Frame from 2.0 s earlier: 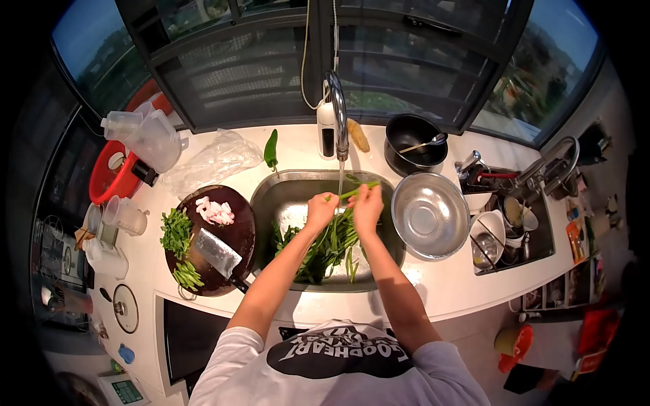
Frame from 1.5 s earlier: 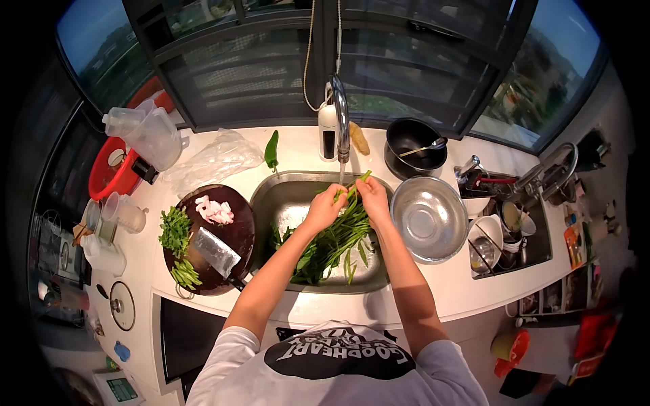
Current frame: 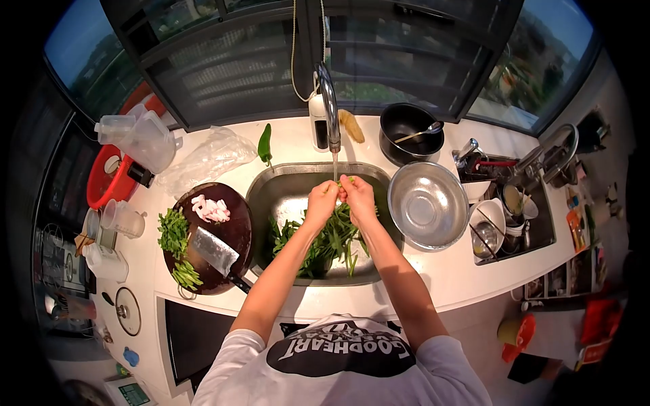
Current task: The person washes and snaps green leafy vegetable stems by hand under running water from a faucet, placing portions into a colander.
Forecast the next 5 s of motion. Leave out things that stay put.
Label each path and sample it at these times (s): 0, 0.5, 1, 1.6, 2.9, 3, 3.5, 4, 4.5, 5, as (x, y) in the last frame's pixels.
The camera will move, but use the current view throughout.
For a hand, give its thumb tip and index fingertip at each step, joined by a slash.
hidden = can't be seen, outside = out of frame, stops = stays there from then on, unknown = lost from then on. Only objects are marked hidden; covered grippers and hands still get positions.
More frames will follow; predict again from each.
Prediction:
bunch of leafy green stems: (336, 187) (330, 190) (317, 178) (322, 172) (421, 209) (424, 209) stops
bunch of leafy green stems: hidden hidden hidden hidden hidden hidden (341, 192) (344, 191) (329, 198) (334, 202)
left hand: (334, 185)/(339, 193) (338, 190)/(333, 183) (332, 175)/(327, 176) (332, 156)/(332, 155) (329, 222)/(330, 221) (332, 215)/(330, 214) (339, 189)/(340, 188) (333, 182)/(336, 184) (336, 192)/(335, 193) (334, 196)/(336, 198)
right hand: (343, 176)/(341, 184) (345, 179)/(352, 190) (351, 228)/(361, 224) (329, 171)/(323, 180) (446, 192)/(440, 193) (439, 191)/(444, 193) (346, 176)/(347, 174) (352, 173)/(350, 174) (357, 226)/(357, 221) (334, 202)/(333, 200)

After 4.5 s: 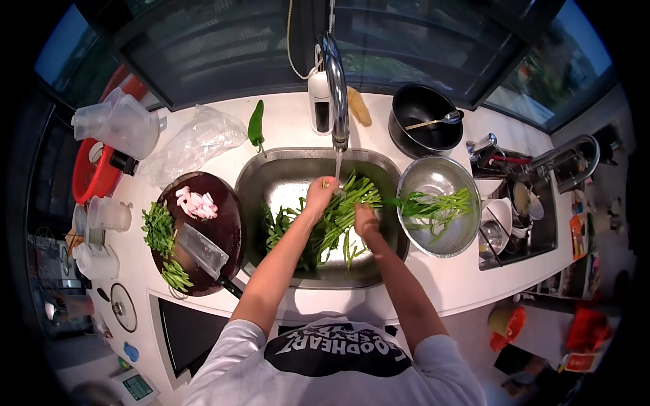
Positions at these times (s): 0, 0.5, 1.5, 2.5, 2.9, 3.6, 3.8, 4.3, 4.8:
bunch of leafy green stems: (328, 189) (334, 191) (341, 193) (355, 185) (364, 181) (366, 187) (353, 186) (368, 187) (350, 191)
left hand: (336, 183)/(336, 183) (334, 187)/(336, 188) (301, 168)/(304, 173) (324, 199)/(323, 190) (345, 194)/(342, 187) (318, 177)/(321, 174) (343, 189)/(340, 184) (311, 182)/(317, 188) (344, 185)/(343, 187)
right hand: (357, 218)/(357, 212) (334, 194)/(333, 191) (342, 188)/(348, 192) (376, 146)/(375, 155) (381, 150)/(381, 159) (375, 159)/(373, 165) (364, 161)/(361, 165) (379, 163)/(375, 166) (355, 169)/(352, 173)

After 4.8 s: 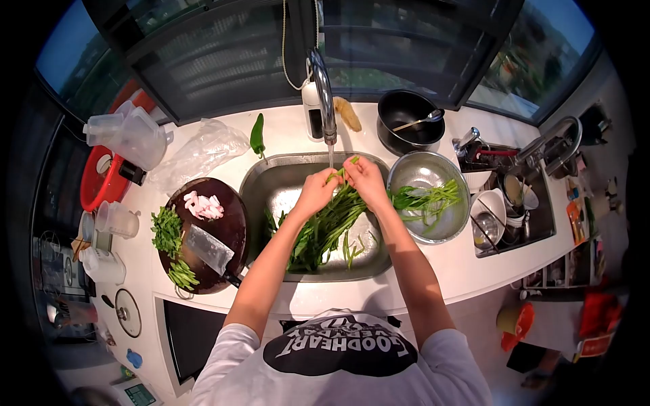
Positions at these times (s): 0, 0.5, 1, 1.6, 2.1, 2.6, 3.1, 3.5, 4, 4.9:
bunch of leafy green stems: (340, 175) (325, 175) (327, 169) (354, 170) (428, 175) (421, 197) stops
bunch of leafy green stems: hidden hidden hidden hidden hidden (327, 189) (340, 164) (362, 156) (379, 154) (369, 157)
left hand: (337, 177)/(337, 181) (332, 169)/(336, 169) (325, 156)/(331, 162) (344, 171)/(350, 169) (327, 215)/(323, 209) (318, 204)/(317, 200) (326, 187)/(329, 185) (327, 192)/(326, 185) (345, 183)/(344, 176) (311, 178)/(317, 180)
right hand: (346, 162)/(344, 167) (343, 193)/(351, 194) (322, 176)/(336, 160) (352, 165)/(347, 165) (467, 165)/(462, 164) (426, 164)/(437, 162) (340, 151)/(341, 158) (374, 135)/(372, 144) (403, 132)/(398, 141) (384, 140)/(380, 149)

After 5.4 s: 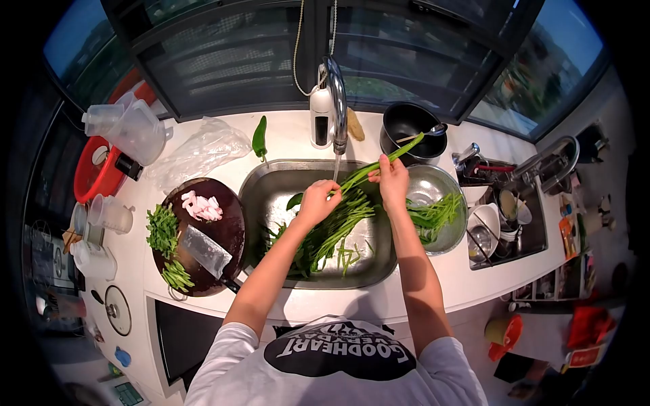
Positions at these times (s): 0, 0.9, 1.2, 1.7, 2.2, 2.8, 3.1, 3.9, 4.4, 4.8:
bunch of leafy green stems: (372, 168) (363, 171) (357, 172) (357, 171) (353, 171) (352, 174) (349, 177) (344, 179) (336, 180) (338, 184)
left hand: (338, 191)/(336, 190) (338, 188)/(334, 186) (322, 181)/(325, 188) (345, 187)/(341, 182) (325, 182)/(329, 187) (345, 192)/(340, 184) (338, 189)/(335, 188) (344, 187)/(339, 185) (328, 180)/(329, 184) (343, 185)/(339, 181)
right hand: (384, 154)/(379, 162) (369, 159)/(367, 166) (363, 161)/(360, 167) (356, 163)/(356, 169) (360, 161)/(355, 169) (356, 162)/(358, 169) (357, 164)/(355, 172) (350, 172)/(351, 180) (353, 169)/(346, 174) (346, 178)/(346, 180)

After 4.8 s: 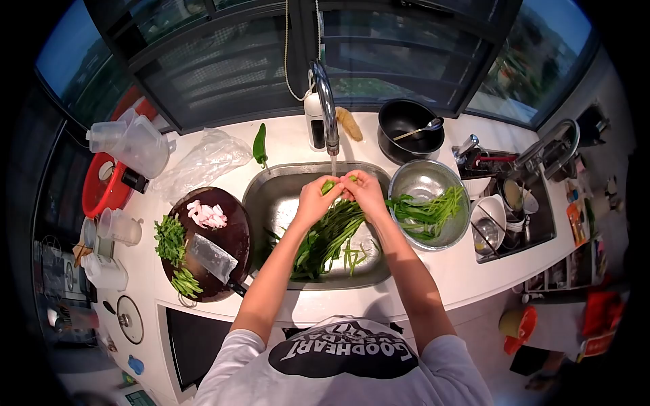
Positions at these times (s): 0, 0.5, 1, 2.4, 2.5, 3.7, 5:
bunch of leafy green stems: (336, 185) (334, 191) (325, 191) (334, 194) (335, 195) (426, 199) (425, 200)
left hand: (341, 186)/(337, 182) (341, 190)/(338, 188) (326, 178)/(331, 182) (342, 177)/(343, 173) (342, 180)/(343, 177) (330, 232)/(327, 225) (332, 183)/(336, 181)
right hand: (343, 178)/(343, 180) (339, 182)/(343, 189) (352, 190)/(355, 194) (328, 203)/(337, 180) (330, 202)/(337, 182) (446, 196)/(446, 192) (331, 170)/(335, 171)

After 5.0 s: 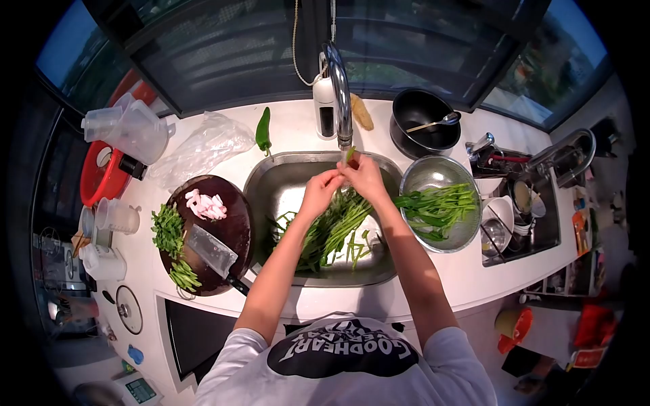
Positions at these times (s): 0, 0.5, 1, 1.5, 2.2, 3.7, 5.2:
bunch of leafy green stems: (344, 171) (361, 170) (357, 171) (349, 177) (349, 179) (346, 180) (331, 194)
left hand: (341, 177)/(344, 174) (352, 179)/(353, 181) (329, 183)/(327, 183) (340, 181)/(338, 178) (340, 178)/(343, 181) (348, 185)/(344, 178) (325, 188)/(322, 189)
right hand: (340, 163)/(345, 164) (365, 153)/(366, 157) (366, 156)/(367, 162) (353, 166)/(358, 176) (351, 164)/(352, 173) (351, 169)/(353, 175) (349, 187)/(350, 194)

